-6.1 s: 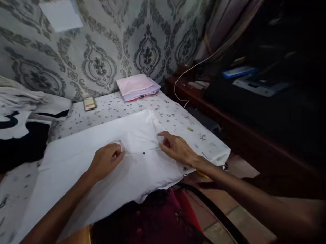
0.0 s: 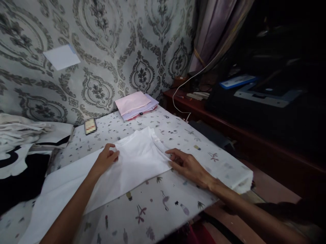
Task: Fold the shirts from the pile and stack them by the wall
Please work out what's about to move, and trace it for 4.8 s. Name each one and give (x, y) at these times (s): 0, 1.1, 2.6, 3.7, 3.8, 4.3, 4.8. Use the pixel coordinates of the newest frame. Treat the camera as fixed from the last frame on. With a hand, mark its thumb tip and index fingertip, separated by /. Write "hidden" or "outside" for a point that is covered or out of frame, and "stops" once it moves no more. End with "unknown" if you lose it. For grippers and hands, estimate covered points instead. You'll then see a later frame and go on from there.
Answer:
left hand: (121, 151)/(116, 148) (120, 152)/(116, 145) (114, 150)/(113, 152) (109, 148)/(111, 148) (110, 144)/(112, 144) (127, 140)/(129, 142) (133, 145)/(134, 137)
right hand: (170, 161)/(165, 155) (176, 153)/(170, 152) (136, 143)/(133, 140) (140, 142)/(135, 146) (142, 143)/(136, 146) (146, 139)/(144, 140) (141, 160)/(136, 152)

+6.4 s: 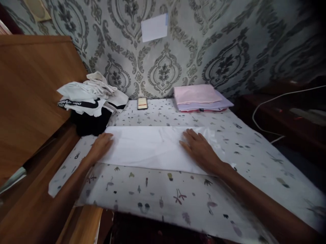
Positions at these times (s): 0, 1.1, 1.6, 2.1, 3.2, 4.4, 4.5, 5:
white shirt: (154, 147) (154, 147) (155, 147) (155, 147) (151, 146) (144, 144) stops
left hand: (113, 141)/(115, 137) (107, 140)/(103, 138) (104, 143)/(101, 138) (102, 145)/(100, 141) (101, 139)/(102, 139) (110, 125)/(110, 122) stops
right hand: (181, 143)/(182, 134) (170, 144)/(170, 135) (171, 144)/(170, 135) (171, 145)/(170, 136) (122, 133)/(116, 135) (102, 137)/(100, 136) (106, 137)/(103, 135) (125, 134)/(123, 135)

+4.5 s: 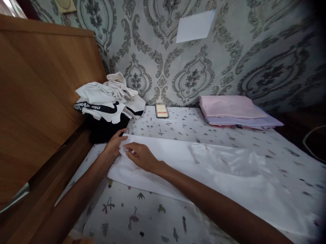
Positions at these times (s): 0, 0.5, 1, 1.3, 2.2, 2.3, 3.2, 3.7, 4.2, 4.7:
white shirt: (175, 167) (176, 167) (175, 167) (174, 167) (178, 169) (178, 169) (180, 172) (179, 172) (180, 172) (185, 172)
left hand: (128, 137)/(127, 129) (127, 136)/(127, 129) (126, 138)/(127, 131) (126, 139)/(127, 132) (119, 158)/(117, 158) (118, 163)/(117, 163) (118, 160)/(121, 159) (119, 155)/(117, 151) (118, 161)/(116, 154) (121, 163)/(117, 158)
right hand: (127, 151)/(122, 148) (148, 149)/(145, 148) (153, 144)/(151, 143) (159, 138)/(157, 140) (124, 149)/(121, 145) (123, 149)/(121, 144) (128, 143)/(124, 141) (131, 153)/(125, 150) (159, 167)/(155, 156) (175, 163)/(171, 161)

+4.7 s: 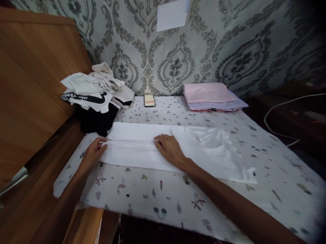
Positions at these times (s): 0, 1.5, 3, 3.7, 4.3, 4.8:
left hand: (110, 145)/(107, 142) (107, 144)/(111, 139) (128, 150)/(132, 138) (129, 151)/(129, 139) (118, 133)/(119, 128) (110, 148)/(104, 150)
right hand: (157, 142)/(154, 141) (158, 144)/(158, 147) (145, 144)/(145, 135) (162, 133)/(163, 125) (154, 130)/(155, 123) (118, 127)/(115, 123)

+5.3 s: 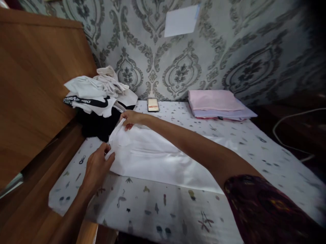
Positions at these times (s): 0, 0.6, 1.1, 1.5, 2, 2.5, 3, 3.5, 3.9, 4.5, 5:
white shirt: (168, 157) (192, 164) (197, 163) (197, 165) (193, 162) (194, 162) (203, 166) (200, 164) (204, 167) (200, 165) (195, 162)
left hand: (113, 153)/(110, 154) (172, 176)/(176, 177) (187, 177)/(188, 177) (176, 138)/(175, 141) (161, 130)/(160, 132) (179, 132)/(178, 134) (178, 141)/(178, 140) (168, 165)/(169, 153) (178, 182)/(180, 159) (170, 183)/(169, 159) (152, 133)/(154, 130)
right hand: (123, 127)/(121, 123) (181, 136)/(174, 138) (183, 135)/(175, 129) (191, 137)/(189, 134) (186, 147)/(184, 136) (186, 150)/(187, 139) (196, 160)/(203, 173) (195, 180)/(204, 188) (190, 159)/(183, 153) (169, 144)/(168, 135) (164, 144)/(167, 135)

